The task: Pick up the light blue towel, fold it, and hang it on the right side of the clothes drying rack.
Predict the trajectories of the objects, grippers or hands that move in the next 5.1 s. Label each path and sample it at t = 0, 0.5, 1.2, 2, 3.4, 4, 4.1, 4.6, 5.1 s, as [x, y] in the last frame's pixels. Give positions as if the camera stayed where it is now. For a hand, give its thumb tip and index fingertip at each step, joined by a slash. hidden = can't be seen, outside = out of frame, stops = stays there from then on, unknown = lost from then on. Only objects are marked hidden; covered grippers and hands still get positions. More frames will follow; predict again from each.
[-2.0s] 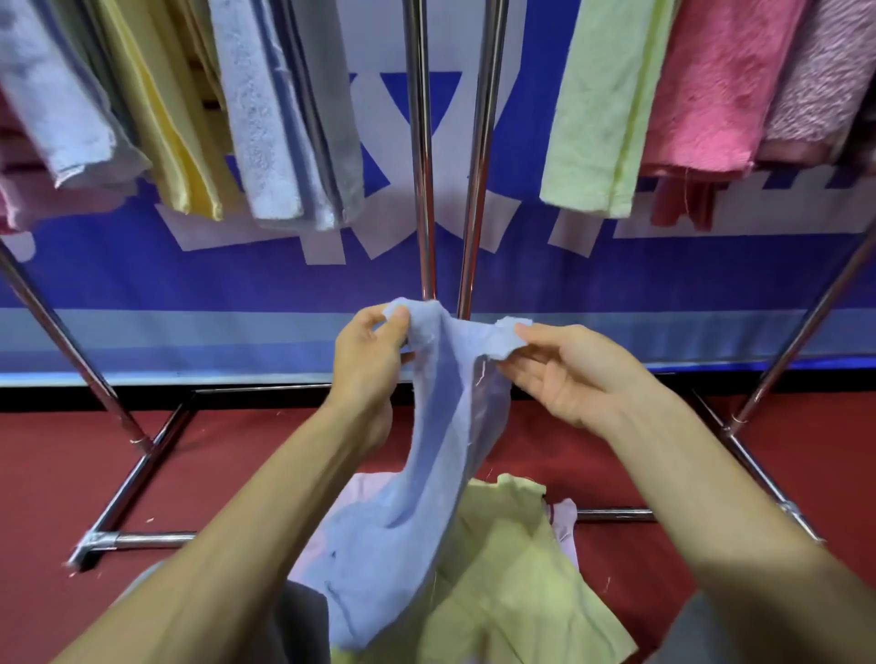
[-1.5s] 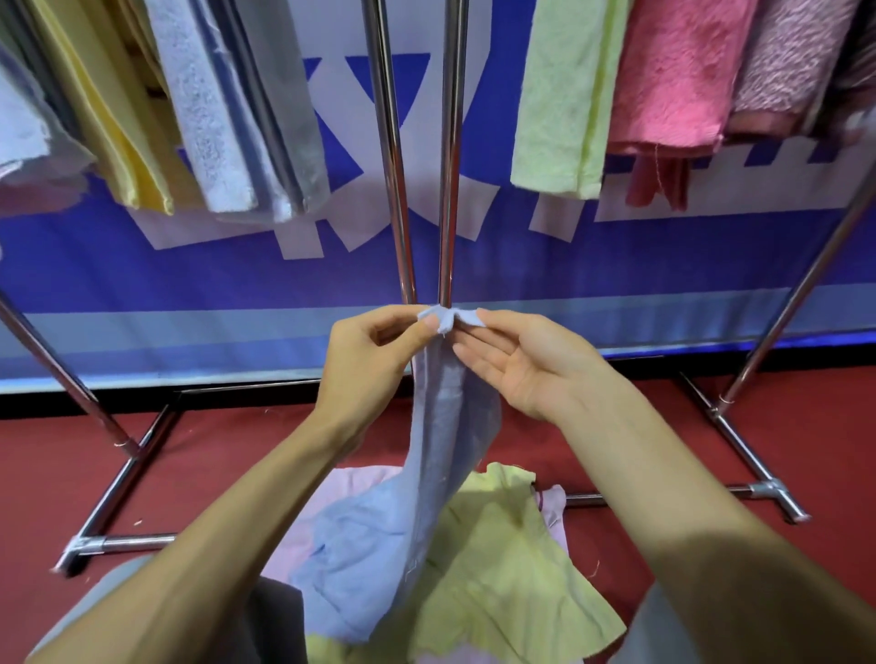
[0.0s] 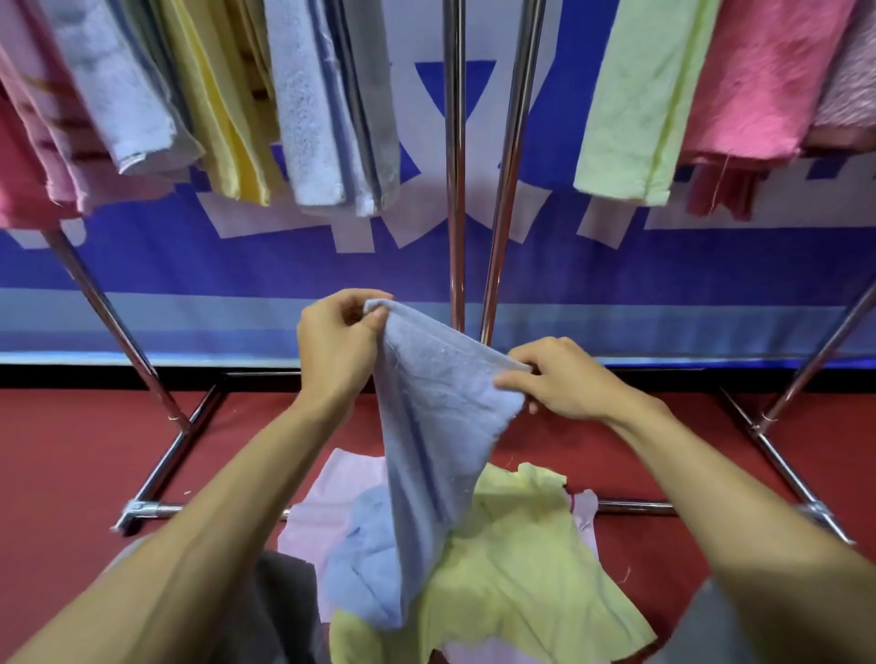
light blue towel: [427, 452] [449, 458] [455, 310] [471, 469] [484, 472] [496, 450] [500, 455] [502, 464] [525, 328]
left hand: [377, 313]/[397, 300] [373, 310]/[385, 316] outside [409, 361]/[424, 361] [464, 382]/[503, 329] [502, 349]/[503, 317] [496, 333]/[503, 319] [510, 332]/[505, 352] outside
right hand: [492, 378]/[519, 393] [531, 274]/[526, 276] outside [526, 325]/[527, 333] [501, 327]/[489, 333] [542, 307]/[522, 300] [544, 309]/[526, 303] [561, 295]/[546, 288] outside

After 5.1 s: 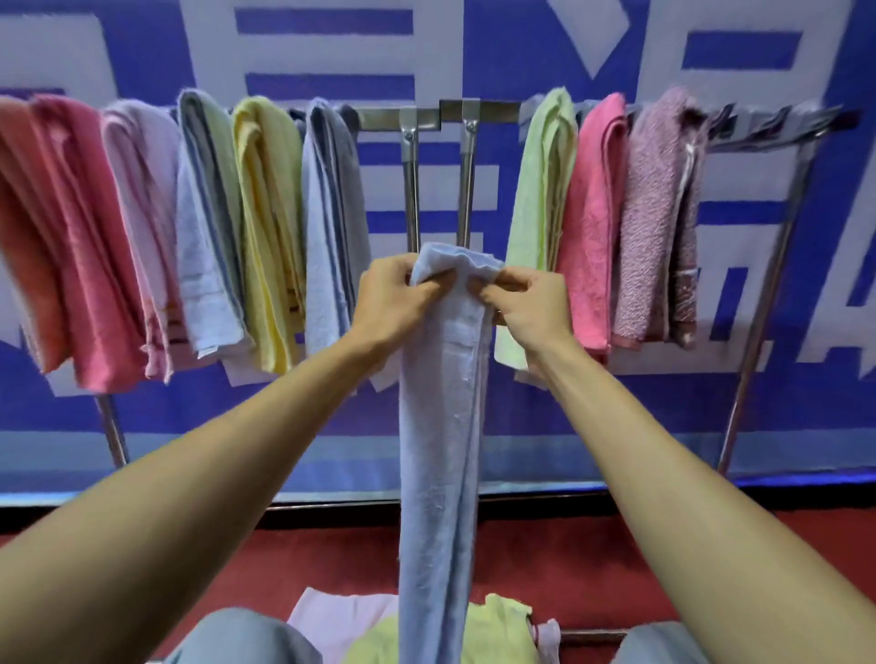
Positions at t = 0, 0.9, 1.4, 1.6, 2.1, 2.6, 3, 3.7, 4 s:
light blue towel: [443, 459] [479, 463] [468, 470] [470, 470] [499, 444] [538, 377] [639, 290] [760, 283] [742, 230]
left hand: [452, 268]/[456, 274] [448, 239]/[440, 248] [364, 351]/[393, 347] [393, 383]/[438, 434] [499, 339]/[508, 334] [640, 226]/[608, 281] [652, 229]/[642, 275] [766, 186]/[784, 194] [773, 105]/[776, 122]
right hand: [467, 283]/[467, 279] [503, 306]/[454, 342] [461, 400]/[450, 403] [469, 335]/[458, 332] [547, 327]/[551, 330] [574, 286]/[546, 302] [720, 200]/[689, 216] [831, 176]/[795, 186] [805, 138]/[774, 147]

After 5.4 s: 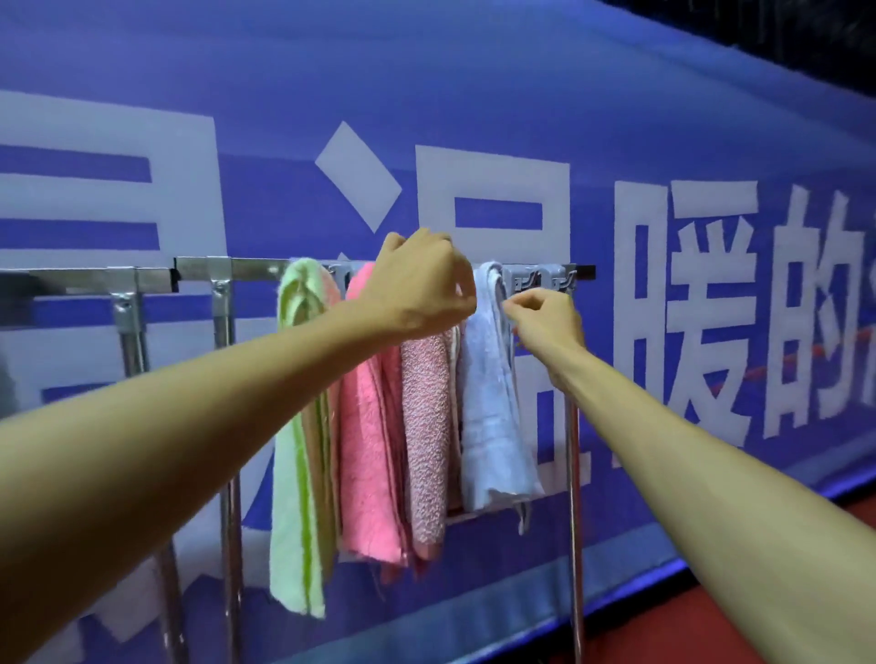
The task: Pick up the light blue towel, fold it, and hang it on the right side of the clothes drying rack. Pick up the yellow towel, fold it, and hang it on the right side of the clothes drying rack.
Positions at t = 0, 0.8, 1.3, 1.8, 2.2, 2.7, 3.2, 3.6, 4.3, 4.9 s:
left hand: [469, 286]/[469, 291] outside outside outside outside outside outside outside outside outside
right hand: [510, 308]/[499, 310] outside outside outside outside outside outside outside outside outside

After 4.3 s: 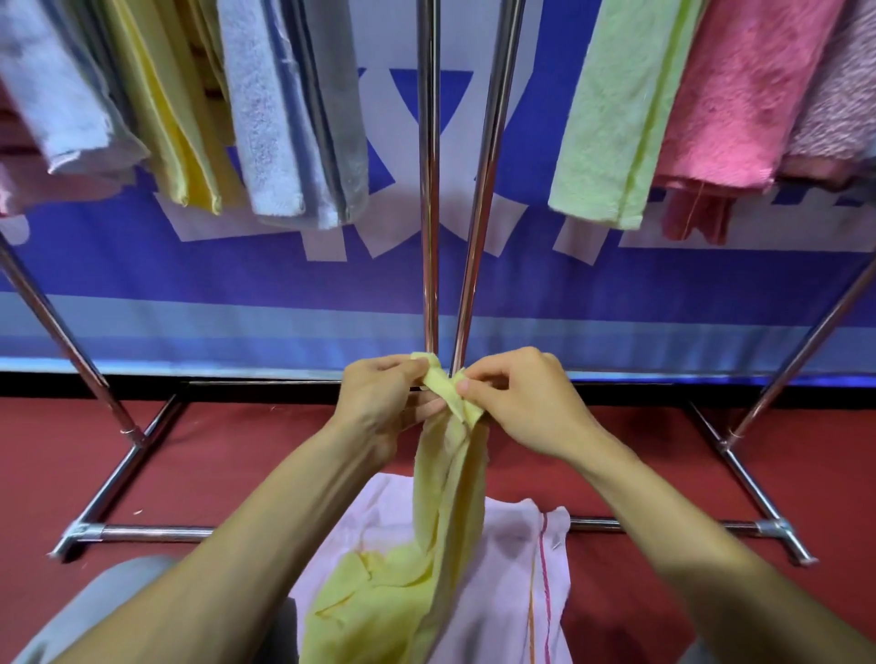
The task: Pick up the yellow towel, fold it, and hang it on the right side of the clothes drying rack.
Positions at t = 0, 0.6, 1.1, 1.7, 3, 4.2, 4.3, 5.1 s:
yellow towel: [431, 534] [436, 546] [460, 548] [450, 541] [399, 367] [469, 531] [470, 531] [475, 540]
left hand: [427, 365]/[441, 366] [415, 383]/[422, 363] [433, 393]/[413, 397] [423, 360]/[410, 372] outside [464, 354]/[469, 357] [447, 339]/[475, 358] [480, 390]/[477, 397]
right hand: [461, 379]/[455, 391] [479, 392]/[472, 397] [533, 362]/[531, 365] [547, 351]/[549, 348] outside [478, 353]/[474, 353] [477, 353]/[473, 355] [514, 357]/[500, 367]

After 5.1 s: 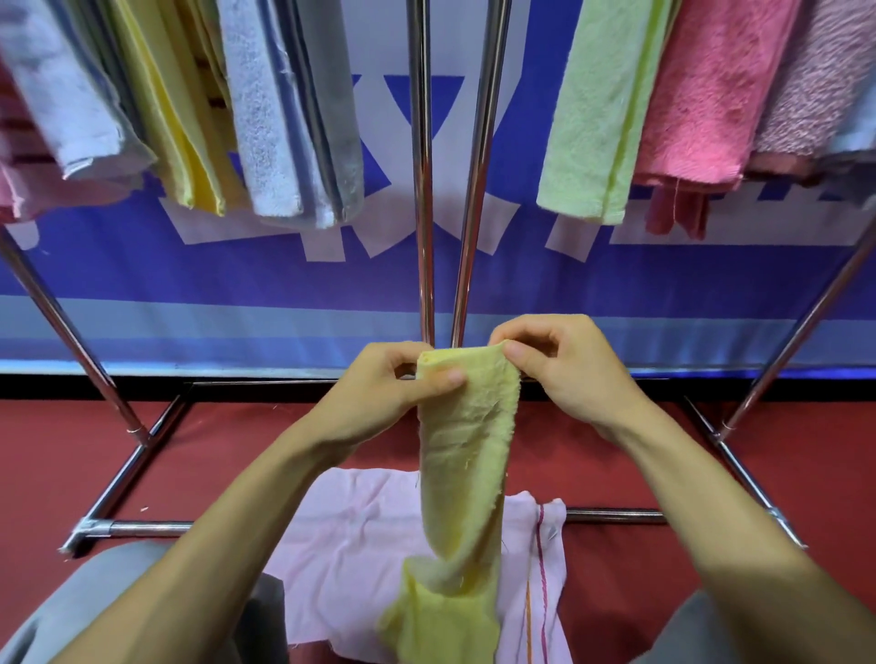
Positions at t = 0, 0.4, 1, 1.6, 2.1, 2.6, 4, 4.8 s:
yellow towel: [460, 507] [491, 484] [640, 218] [580, 264] [639, 199] outside outside outside
left hand: [468, 376]/[466, 383] [508, 312]/[501, 292] unknown
right hand: [501, 346]/[487, 355] [542, 238]/[527, 225] unknown

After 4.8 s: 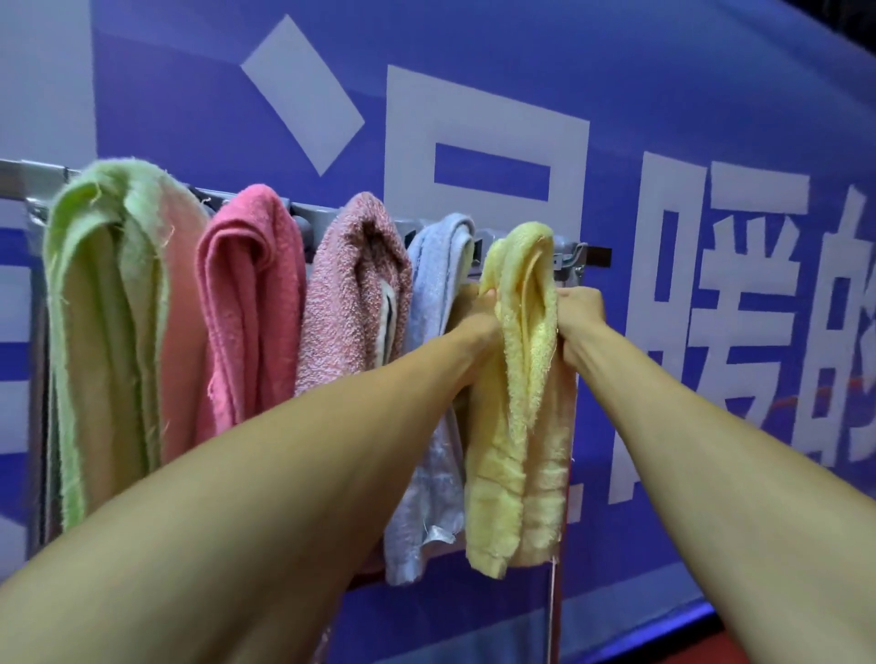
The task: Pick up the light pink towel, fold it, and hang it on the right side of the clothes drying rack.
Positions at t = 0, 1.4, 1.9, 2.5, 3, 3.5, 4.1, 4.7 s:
yellow towel: [520, 397] hidden hidden hidden hidden hidden hidden outside
left hand: [504, 292]/[524, 317] outside outside outside outside outside outside outside
right hand: [530, 307]/[534, 303] outside outside outside outside outside outside outside

